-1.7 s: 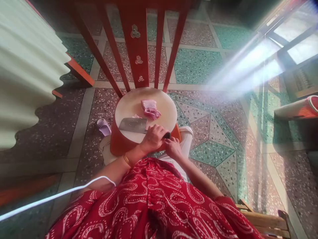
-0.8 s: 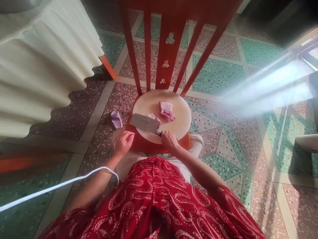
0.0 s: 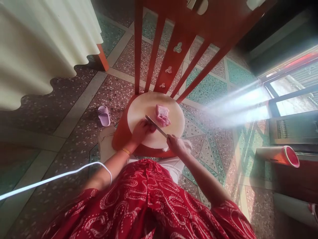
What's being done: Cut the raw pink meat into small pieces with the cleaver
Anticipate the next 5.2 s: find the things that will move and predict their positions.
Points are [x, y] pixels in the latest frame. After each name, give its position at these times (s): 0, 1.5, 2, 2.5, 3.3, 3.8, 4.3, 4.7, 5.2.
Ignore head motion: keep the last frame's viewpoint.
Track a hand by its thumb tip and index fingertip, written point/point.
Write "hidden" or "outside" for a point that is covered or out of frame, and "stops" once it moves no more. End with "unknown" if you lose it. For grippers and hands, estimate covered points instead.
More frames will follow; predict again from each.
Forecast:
steel cleaver: [157, 127] [152, 115] [155, 125] [151, 121] [145, 116] [160, 119] [154, 128] [146, 118] [140, 114]
left hand: [152, 128]/[153, 127] [150, 128]/[152, 126] [148, 125]/[149, 125] [149, 126]/[150, 127] [148, 127]/[149, 126] [146, 125]/[148, 125] [148, 128]/[148, 128] stops
right hand: [168, 139]/[166, 139] [162, 128]/[160, 121] [166, 136]/[164, 133] unknown

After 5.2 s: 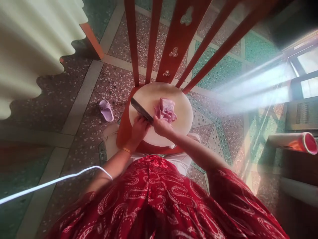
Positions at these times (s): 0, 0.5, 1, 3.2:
steel cleaver: [142, 110] [141, 112] [168, 119] [168, 122]
block of raw pink meat: [167, 105] [167, 105] [167, 105] [147, 107]
left hand: [150, 124]/[150, 126] [147, 123]/[148, 123] [151, 121]/[152, 120] [151, 102]/[151, 100]
right hand: [156, 125]/[155, 121] [154, 126]/[152, 123] [176, 135]/[174, 132] [176, 133]/[172, 124]

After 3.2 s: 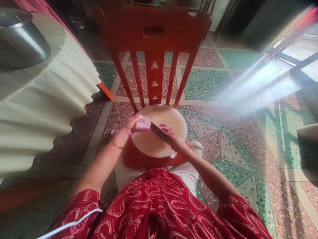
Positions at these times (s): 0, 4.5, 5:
steel cleaver: [161, 133] [154, 137] [159, 132]
block of raw pink meat: [142, 124] [148, 141] [145, 133]
left hand: [142, 120]/[143, 118] [150, 143]/[149, 139] [143, 135]/[143, 133]
right hand: [169, 141]/[165, 134] [162, 148]/[160, 138] [169, 143]/[165, 132]

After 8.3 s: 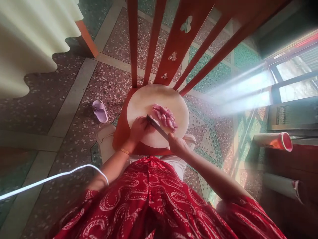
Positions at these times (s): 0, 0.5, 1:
steel cleaver: [158, 128] [150, 118] [141, 106]

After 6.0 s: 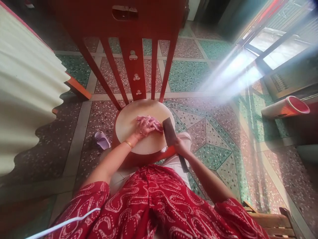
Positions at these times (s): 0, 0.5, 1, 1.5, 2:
steel cleaver: [169, 132] [158, 114] [160, 130] [157, 133] [145, 136]
pile of raw meat slices: [151, 124] [139, 112] stops
left hand: [152, 131]/[155, 130] [135, 114]/[137, 112] [144, 126]/[143, 128] [142, 140]/[141, 138] [145, 140]/[149, 137]
right hand: [174, 142]/[171, 142] [165, 127]/[163, 126] [167, 141]/[166, 142] [167, 145]/[166, 144] [160, 145]/[157, 144]

